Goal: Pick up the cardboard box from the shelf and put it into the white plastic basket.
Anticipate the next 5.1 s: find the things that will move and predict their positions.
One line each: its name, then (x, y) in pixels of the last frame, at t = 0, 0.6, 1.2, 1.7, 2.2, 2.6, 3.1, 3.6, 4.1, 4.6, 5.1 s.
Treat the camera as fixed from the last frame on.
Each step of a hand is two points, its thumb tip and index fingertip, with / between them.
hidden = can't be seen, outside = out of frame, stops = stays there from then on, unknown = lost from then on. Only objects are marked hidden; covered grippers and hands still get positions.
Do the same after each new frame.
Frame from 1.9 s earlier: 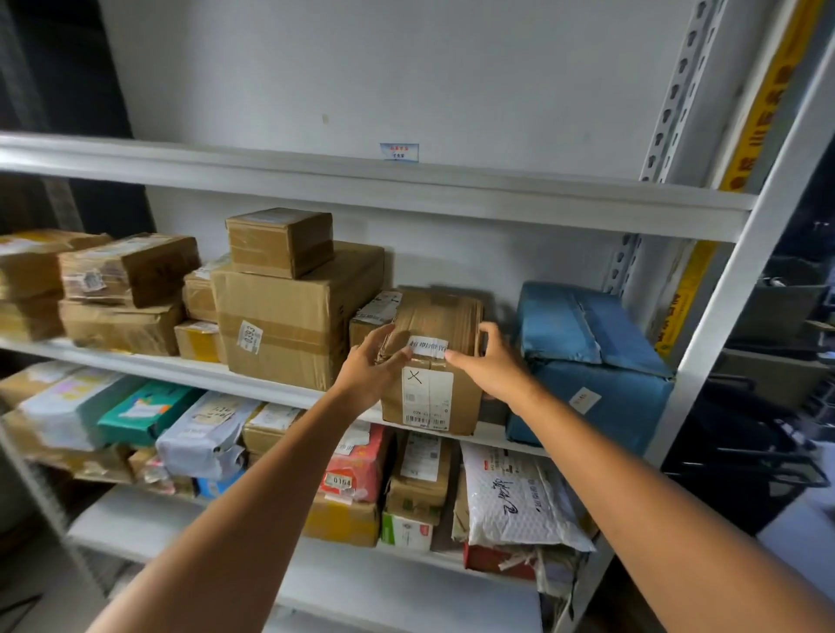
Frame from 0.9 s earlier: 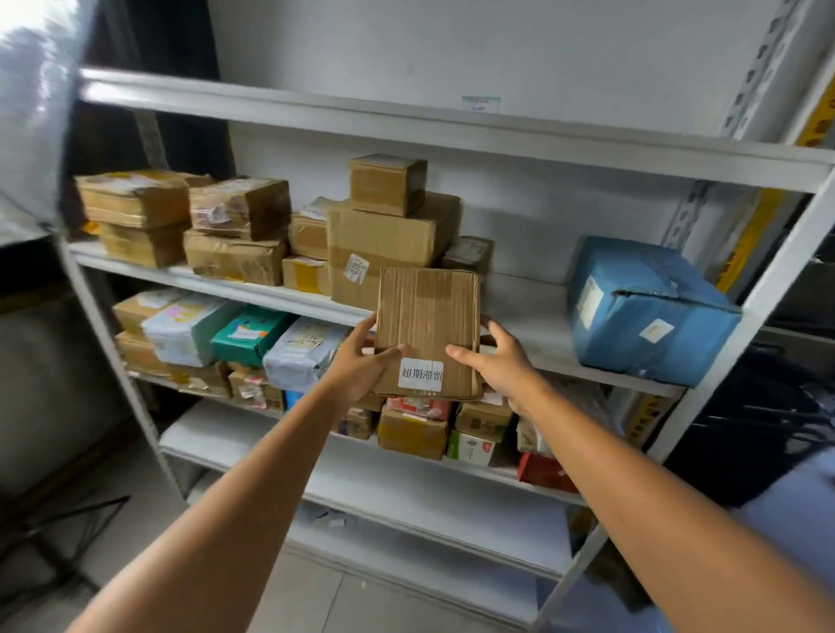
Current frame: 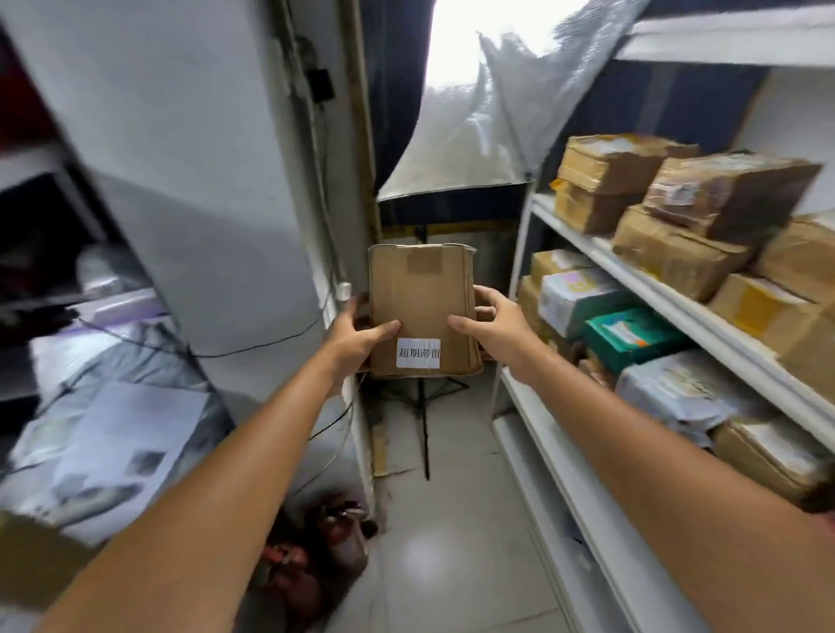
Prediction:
medium cardboard box with small white sticker: (423, 311) (264, 403) (139, 563) outside outside outside outside outside outside outside outside
left hand: (402, 322)/(373, 296) (233, 432)/(191, 404) (71, 620)/(11, 610) outside outside outside outside outside outside outside outside
right hand: (445, 318)/(468, 289) (283, 402)/(307, 353) (154, 552)/(185, 484) outside outside outside outside outside outside outside outside

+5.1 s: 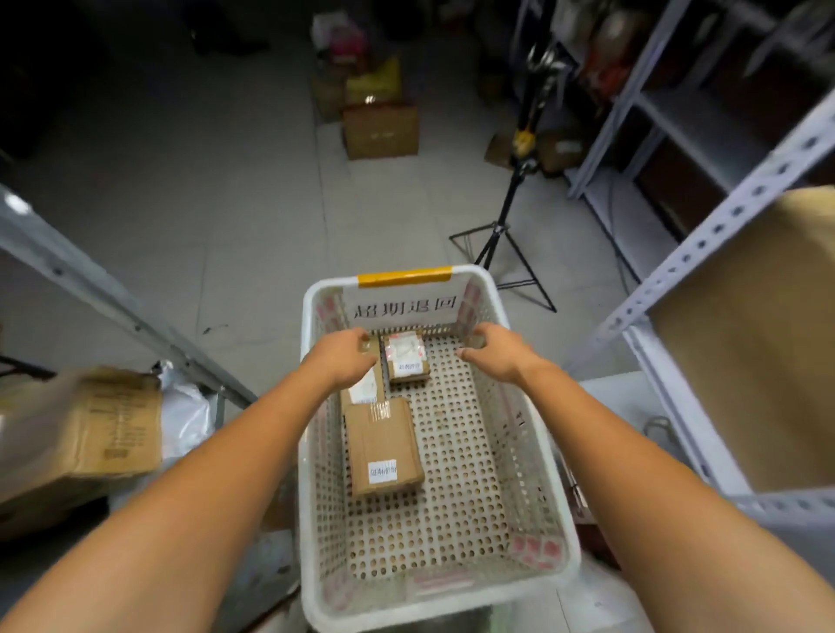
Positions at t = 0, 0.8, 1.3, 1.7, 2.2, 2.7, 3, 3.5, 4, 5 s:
left hand: (374, 355)/(368, 334) outside unknown
right hand: (456, 351)/(474, 331) outside unknown

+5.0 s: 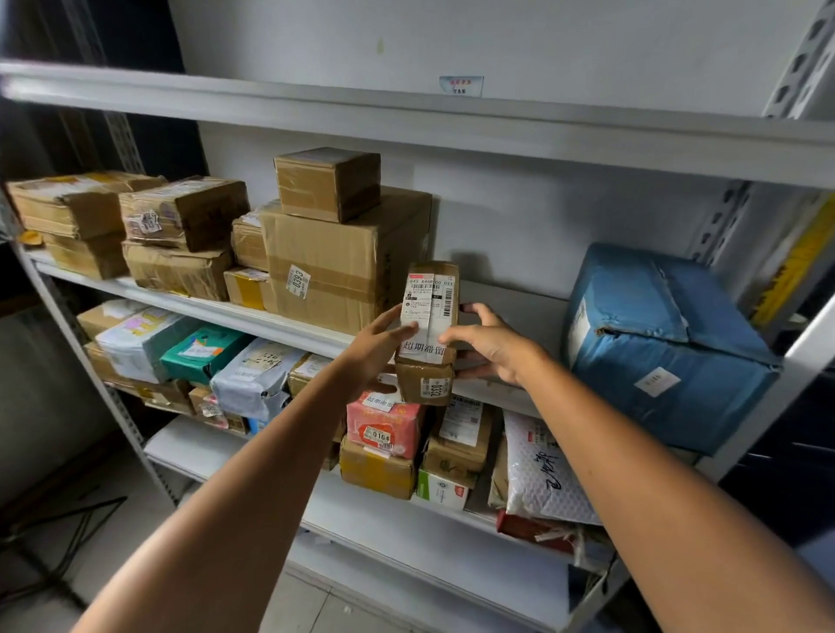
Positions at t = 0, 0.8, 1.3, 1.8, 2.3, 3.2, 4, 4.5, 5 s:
narrow cardboard box with long shipping label: (428, 332) (422, 348) (283, 391) outside outside hidden hidden hidden hidden
left hand: (417, 324)/(413, 306) (406, 359)/(402, 337) (268, 415)/(249, 383) outside outside unknown
right hand: (439, 341)/(453, 313) (427, 346)/(445, 326) (290, 392)/(300, 365) outside outside unknown

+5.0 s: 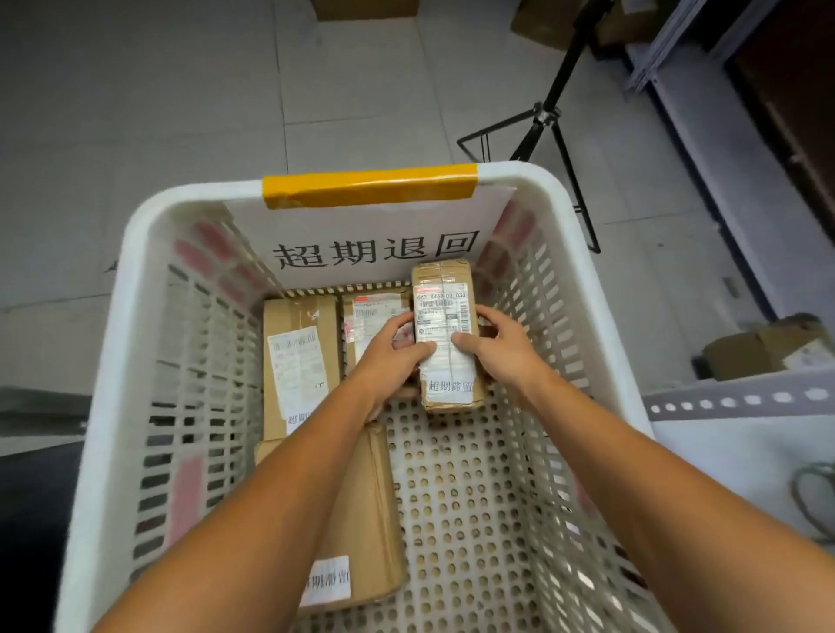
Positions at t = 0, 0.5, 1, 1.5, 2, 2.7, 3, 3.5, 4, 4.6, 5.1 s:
left hand: (432, 346)/(419, 314) (419, 349)/(414, 323) (340, 284)/(361, 220) unknown
right hand: (456, 340)/(467, 308) (464, 339)/(477, 323) (718, 303)/(707, 238) unknown

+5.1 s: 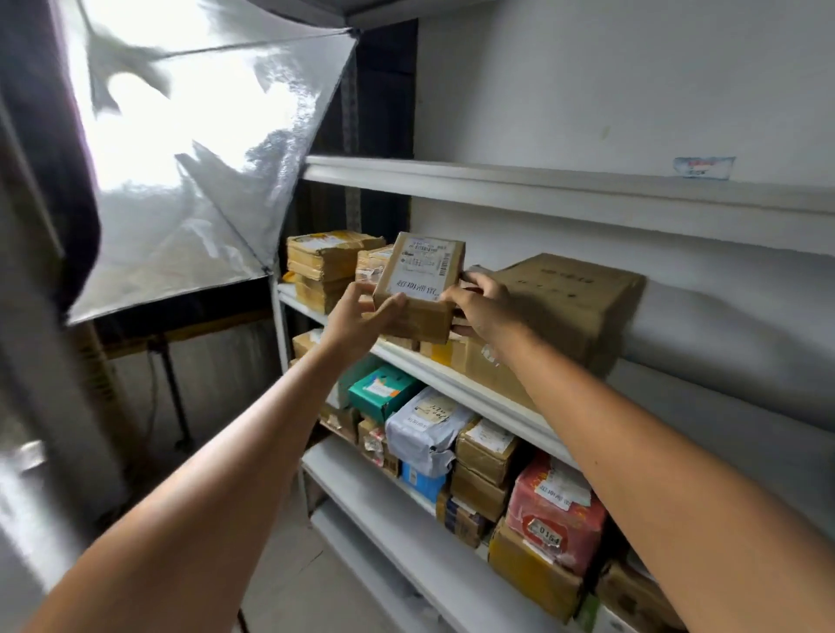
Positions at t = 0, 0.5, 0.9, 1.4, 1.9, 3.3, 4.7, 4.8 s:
small cardboard box with white label on top: (419, 286) (304, 320) (201, 373) outside hidden hidden hidden hidden
left hand: (405, 296)/(384, 293) (282, 322)/(272, 313) (175, 378)/(153, 365) outside unknown
right hand: (444, 291)/(449, 276) (323, 318)/(339, 298) (223, 375)/(236, 344) (12, 590)/(13, 532) unknown

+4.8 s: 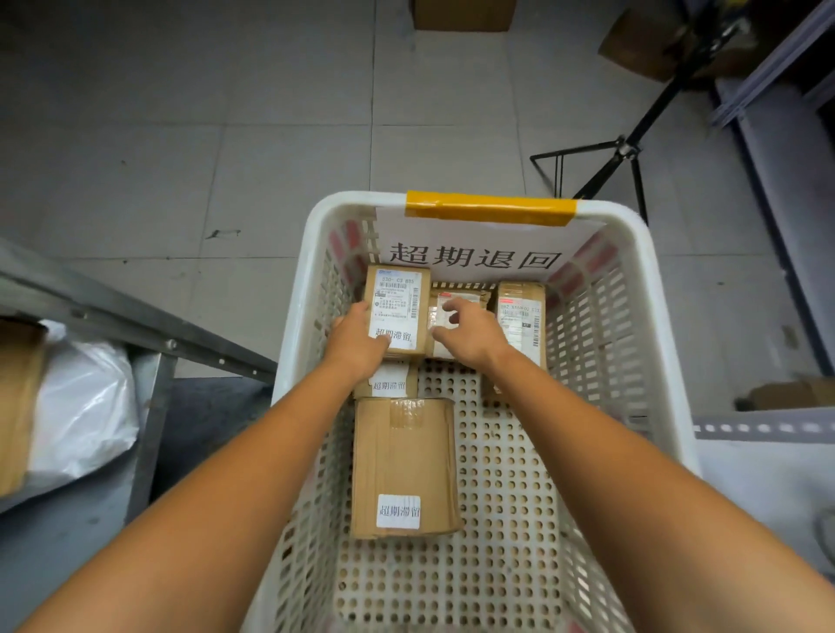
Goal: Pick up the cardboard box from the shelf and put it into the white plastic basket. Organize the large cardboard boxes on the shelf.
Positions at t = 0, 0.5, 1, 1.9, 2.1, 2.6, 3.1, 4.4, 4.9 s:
small cardboard box with white label on top: (397, 309) (394, 337) (394, 337) hidden hidden hidden hidden hidden hidden
left hand: (386, 336)/(368, 297) (465, 255)/(458, 214) unknown
right hand: (435, 326)/(445, 302) (679, 292)/(684, 256) unknown

